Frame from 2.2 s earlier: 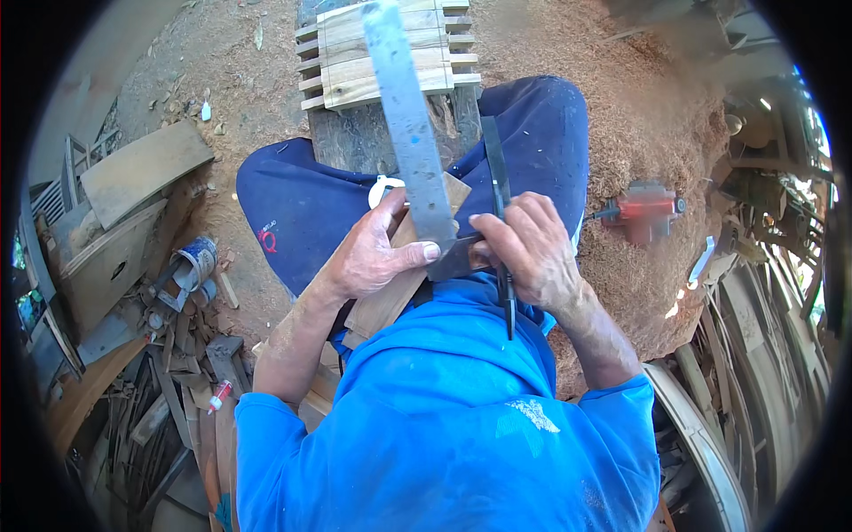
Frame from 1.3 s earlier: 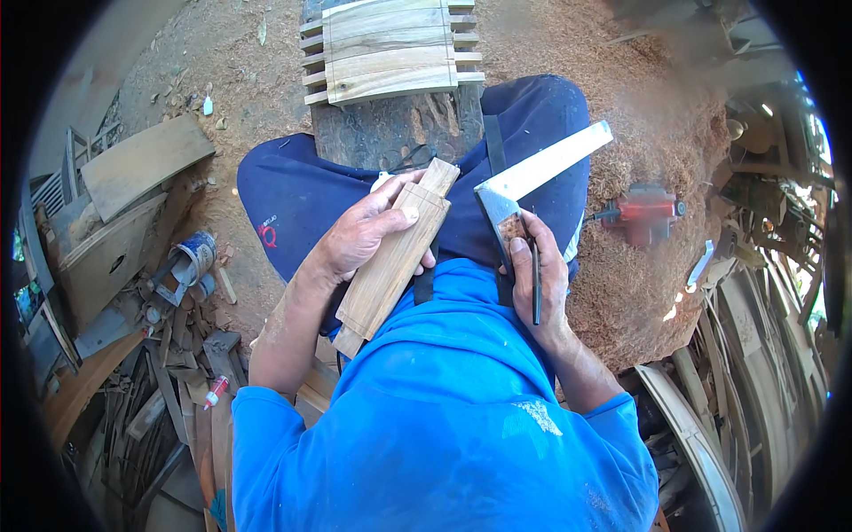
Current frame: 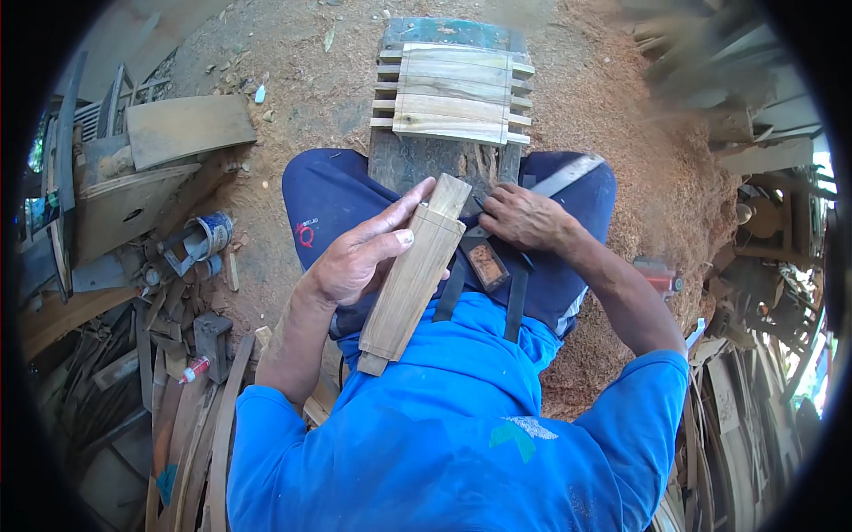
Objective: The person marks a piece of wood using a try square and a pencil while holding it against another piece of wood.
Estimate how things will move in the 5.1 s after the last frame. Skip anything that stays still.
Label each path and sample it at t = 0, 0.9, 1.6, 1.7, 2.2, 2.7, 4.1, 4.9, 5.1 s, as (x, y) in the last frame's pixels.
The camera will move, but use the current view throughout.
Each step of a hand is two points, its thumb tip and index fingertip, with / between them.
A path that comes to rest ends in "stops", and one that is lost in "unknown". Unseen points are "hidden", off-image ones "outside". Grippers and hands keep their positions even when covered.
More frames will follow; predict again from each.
wooden rail with tenon ends: (413, 277) (448, 301) (442, 305) (442, 304) (445, 304) (448, 318) (451, 323) (441, 310) (448, 291)
metal try square: (503, 215) (496, 268) (481, 275) (480, 272) (485, 271) (486, 287) (490, 293) (512, 264) (616, 211)
black pen: (495, 246) (530, 288) (540, 293) (541, 290) (547, 289) (572, 308) (574, 312) (579, 298) (628, 286)
left hand: (407, 235)/(427, 187) (466, 258)/(481, 224) (448, 277)/(466, 253) (450, 272)/(468, 249) (456, 269)/(473, 249) (463, 294)/(476, 258) (471, 299)/(482, 267) (463, 298)/(464, 266) (456, 289)/(450, 253)
right hand: (494, 226)/(493, 218) (506, 296)/(511, 260) (514, 299)/(515, 256) (515, 296)/(517, 251) (519, 298)/(524, 252) (533, 303)/(521, 273) (530, 300)/(526, 284) (539, 275)/(556, 259) (584, 251)/(610, 239)

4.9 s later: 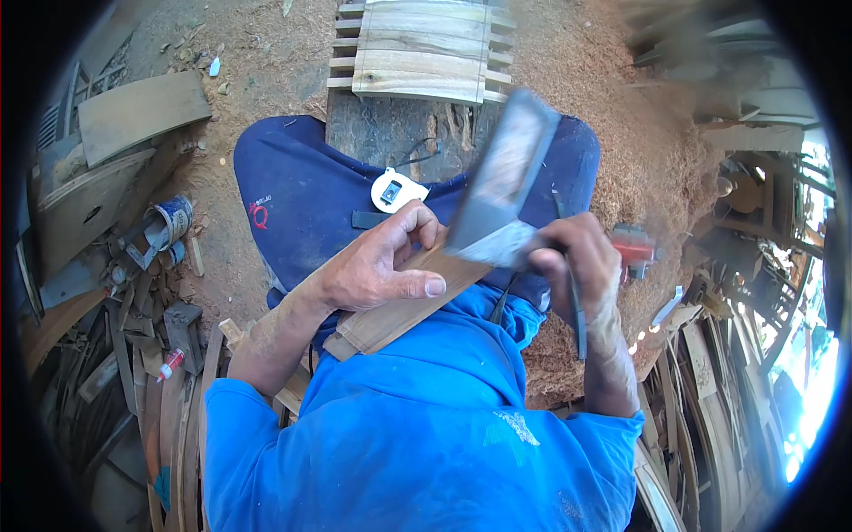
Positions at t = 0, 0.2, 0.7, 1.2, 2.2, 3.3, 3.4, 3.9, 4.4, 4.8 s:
wooden rail with tenon ends: (415, 295) (421, 273) (406, 239) (389, 246) (401, 279) (401, 261) (401, 260) (402, 257) (406, 256) (399, 250)
metal try square: (495, 239) (611, 182) (561, 177) (501, 251) (448, 214) (406, 183) (411, 183) (413, 183) (418, 181) (404, 174)
black pen: (572, 279) (623, 264) (577, 261) (571, 256) hidden (521, 296) (525, 297) (527, 296) (528, 295) (534, 309)
left hand: (440, 282)/(440, 242) (431, 270)/(423, 228) (412, 222)/(392, 188) (395, 203)/(399, 124) (456, 255)/(444, 203) (441, 254)/(422, 179) (446, 251)/(423, 182) (450, 250)/(426, 184) (455, 250)/(429, 180) (443, 246)/(421, 174)
right hand: (527, 254)/(545, 234) (576, 225)/(602, 211) (533, 226)/(555, 220) (553, 261)/(559, 229) (454, 190)/(438, 175) (457, 265)/(449, 242) (463, 264)/(454, 241) (466, 264)/(456, 238) (468, 267)/(459, 239) (503, 280)/(484, 254)

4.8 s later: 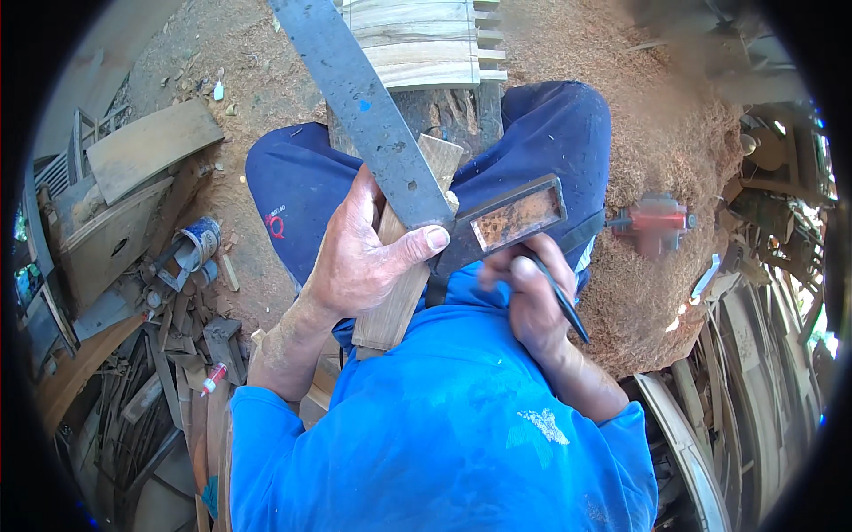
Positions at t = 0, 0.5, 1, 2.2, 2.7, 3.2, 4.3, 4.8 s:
wooden rail with tenon ends: (405, 245) (399, 250) (402, 251) (417, 249) (416, 249) (409, 265) (424, 255) (410, 215)
metal try square: (399, 168) (396, 175) (403, 177) (416, 176) (415, 176) (475, 161) (556, 183) (555, 170)
black pen: (556, 293) (526, 315) (525, 312) (566, 276) (566, 270) (551, 240) (584, 241) (582, 234)
left hand: (448, 235)/(420, 164) (443, 242)/(407, 169) (444, 245)/(412, 173) (453, 243)/(432, 176) (455, 243)/(433, 177) (467, 258)/(442, 173) (463, 204)/(463, 166) (439, 170)/(417, 124)
right hand: (521, 265)/(500, 239) (499, 290)/(497, 257) (493, 277)/(490, 251) (513, 254)/(512, 233) (516, 251)/(511, 232) (519, 218)/(532, 213) (575, 214)/(580, 214) (575, 212)/(580, 211)

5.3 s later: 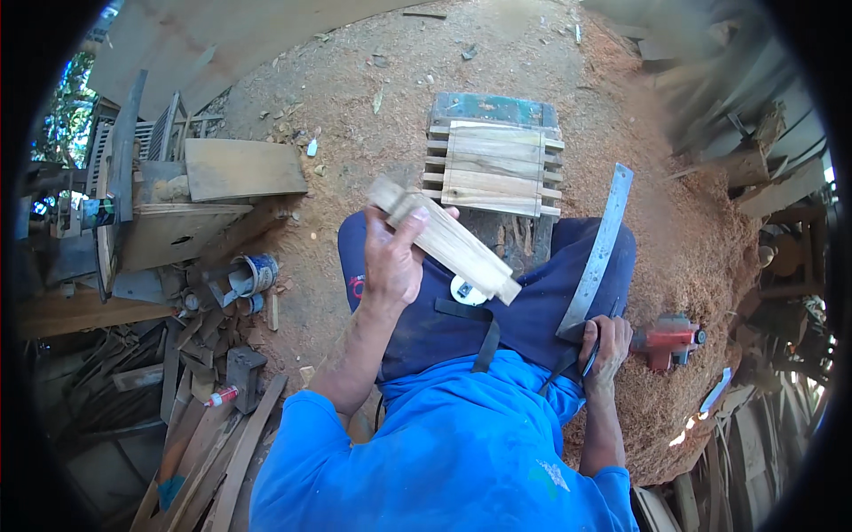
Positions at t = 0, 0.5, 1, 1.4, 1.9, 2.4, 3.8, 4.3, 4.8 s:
wooden rail with tenon ends: (446, 239) (471, 278) (474, 325) (476, 338) (479, 331) (474, 338) hidden hidden (475, 342)
metal try square: (588, 282) (602, 291) (601, 310) (580, 310) (545, 291) (503, 268) (505, 281) stops
black pen: (596, 346) (604, 352) (592, 379) (578, 376) (572, 359) (554, 344) stops
left hand: (419, 212)/(405, 190) (405, 254)/(426, 243) (421, 341)/(426, 303) (451, 353)/(450, 317) (504, 328)/(509, 282) (513, 337)/(508, 288) unknown
right hand: (591, 321)/(596, 323) (599, 328)/(606, 326) (567, 367)/(599, 348) (548, 376)/(577, 355) (541, 373)/(568, 338) (526, 366)/(541, 320) (526, 370)/(541, 322) (526, 371)/(540, 324) (531, 367)/(547, 320)

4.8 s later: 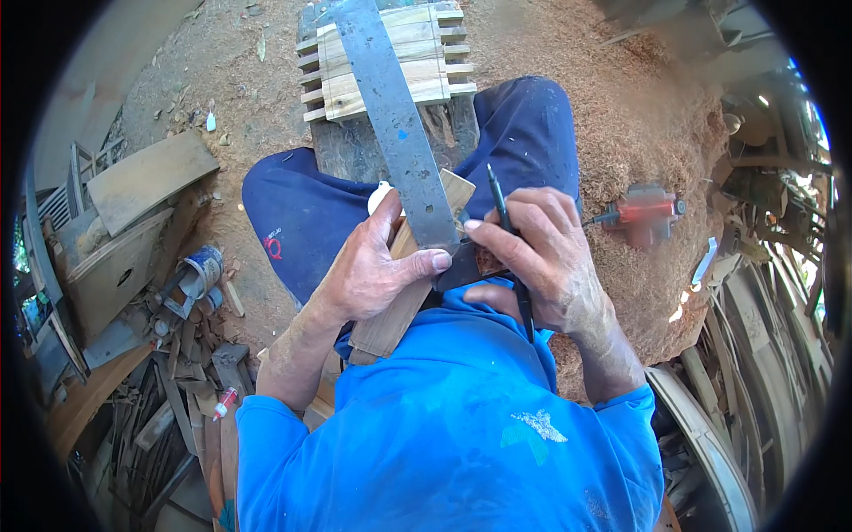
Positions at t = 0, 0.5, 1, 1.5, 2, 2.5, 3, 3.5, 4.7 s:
wooden rail with tenon ends: (403, 273) (409, 273) (409, 277) (412, 276) (412, 275) (415, 277) (429, 283) (434, 294) (392, 264)
metal try square: (418, 186) (424, 188) (424, 192) (430, 195) (428, 193) (438, 194) (521, 254) (498, 236) (577, 147)
black pen: (511, 253) (557, 293) (560, 284) (562, 276) (563, 280) (567, 284) (593, 248) (582, 261) (641, 240)
left hand: (455, 258)/(431, 191) (456, 263)/(435, 195) (456, 264)/(435, 200) (457, 266)/(437, 203) (457, 268)/(438, 204) (463, 273)/(448, 207) (475, 254)/(479, 218) (431, 244)/(484, 221) (385, 207)/(386, 165)
right hand: (483, 287)/(484, 222) (502, 273)/(507, 251) (497, 271)/(502, 253) (504, 268)/(501, 250) (504, 267)/(501, 248) (509, 268)/(505, 243) (566, 207)/(559, 190) (561, 261)/(570, 239) (600, 213)/(637, 173)

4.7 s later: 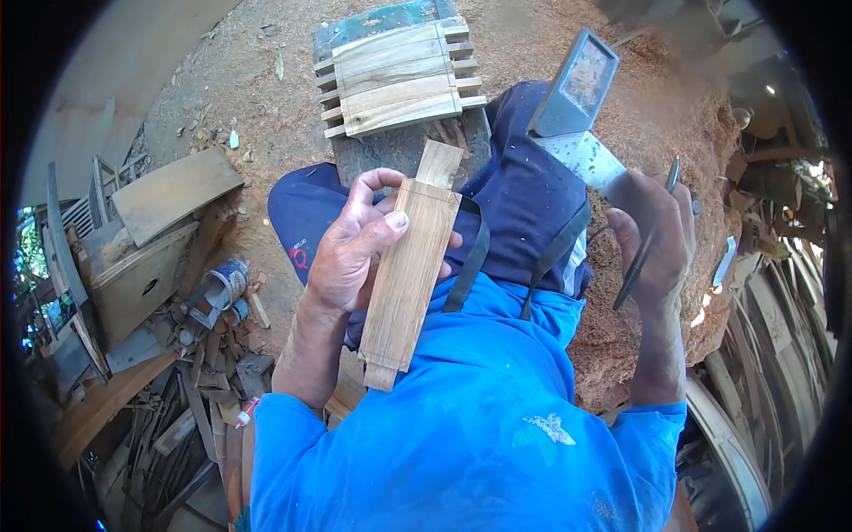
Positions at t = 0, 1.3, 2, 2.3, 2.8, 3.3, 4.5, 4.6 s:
wooden rail with tenon ends: (410, 269) (456, 316) (447, 341) (443, 342) (445, 342) (443, 339) (446, 349) (445, 350)
metal try square: (579, 150) (482, 271) (479, 293) (478, 294) (483, 299) (478, 299) (493, 307) (492, 308)
black pen: (647, 237) (601, 268) (591, 327) (591, 308) (597, 265) (606, 275) (611, 279) (609, 285)
left hand: (401, 215)/(402, 177) (441, 274)/(454, 221) (454, 310)/(454, 243) (456, 309)/(455, 252) (452, 304)/(461, 248) (448, 304)/(464, 241) (462, 315)/(476, 253) (460, 315)/(477, 253)
right hand: (606, 213)/(639, 171) (560, 292)/(557, 240) (556, 321)/(521, 272) (544, 315)/(523, 276) (525, 297)/(526, 254) (530, 299)/(528, 265) (535, 305)/(540, 280) (535, 305)/(537, 281)

